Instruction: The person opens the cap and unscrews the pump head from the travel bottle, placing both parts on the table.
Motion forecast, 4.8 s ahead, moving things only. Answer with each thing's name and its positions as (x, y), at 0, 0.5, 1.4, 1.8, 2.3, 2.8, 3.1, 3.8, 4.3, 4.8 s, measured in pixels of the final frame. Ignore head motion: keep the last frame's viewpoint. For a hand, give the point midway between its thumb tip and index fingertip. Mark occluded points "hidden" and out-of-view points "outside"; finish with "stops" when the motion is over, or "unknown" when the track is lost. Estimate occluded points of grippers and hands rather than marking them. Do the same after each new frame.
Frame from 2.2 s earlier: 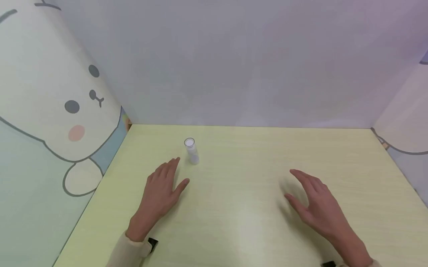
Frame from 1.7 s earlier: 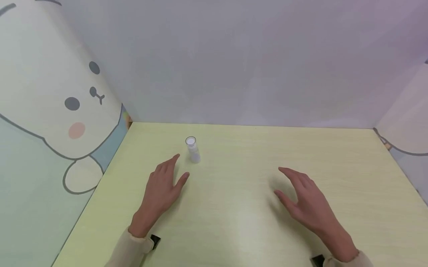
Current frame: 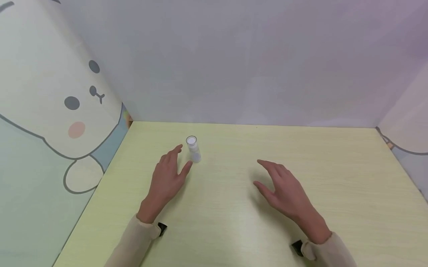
left hand: (185, 155) (186, 152) (188, 148) (189, 144) (191, 143) (193, 141) stops
right hand: (258, 175) (256, 174) (248, 171) (245, 171) (242, 169) (238, 169) (236, 169) (233, 169) (231, 168) (227, 165)

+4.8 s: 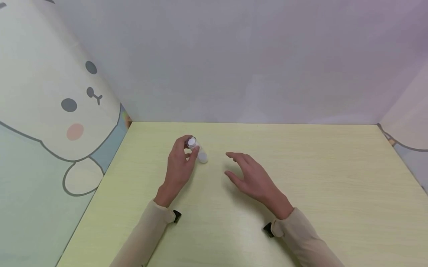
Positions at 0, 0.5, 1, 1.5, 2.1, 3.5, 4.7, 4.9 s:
small clear travel bottle: (201, 155) (205, 157) (210, 159) (214, 160) (221, 164) (237, 171) stops
clear plastic cap: (192, 142) (196, 144) (200, 146) (205, 148) (213, 152) (221, 161) stops
white pump head: (193, 144) (197, 146) (201, 148) (207, 149) (214, 154) (225, 163) stops
left hand: (194, 143) (198, 145) (203, 146) (209, 149) (217, 154) (227, 162) stops
right hand: (227, 166) (224, 166) (223, 164) (221, 163) (222, 166) (235, 174) stops

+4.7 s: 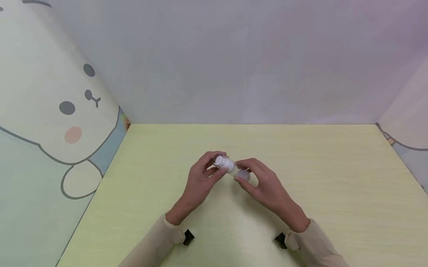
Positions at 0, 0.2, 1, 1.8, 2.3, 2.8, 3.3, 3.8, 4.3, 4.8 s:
clear plastic cap: (219, 161) (219, 161) (217, 162) (215, 163) (218, 163) (219, 163) (217, 161) (212, 158) (209, 157) (207, 158)
white pump head: (224, 163) (224, 163) (223, 165) (223, 166) (226, 168) (228, 169) stops
left hand: (227, 165) (225, 165) (224, 165) (221, 165) (226, 167) (227, 167) (224, 165) (219, 161) (215, 158) (213, 160)

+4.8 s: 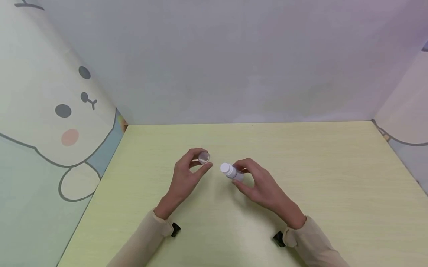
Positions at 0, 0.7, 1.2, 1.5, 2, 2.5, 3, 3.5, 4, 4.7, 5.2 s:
left hand: (210, 160) (208, 165) (206, 167) (205, 167) (204, 168) (204, 168) (203, 167) (200, 165) (199, 164) (209, 169) (216, 171)

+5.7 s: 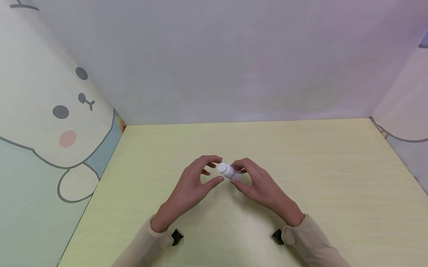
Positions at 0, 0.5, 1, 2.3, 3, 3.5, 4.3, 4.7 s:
left hand: (222, 172) (229, 174) (229, 175) (227, 177) (230, 175) (225, 177) stops

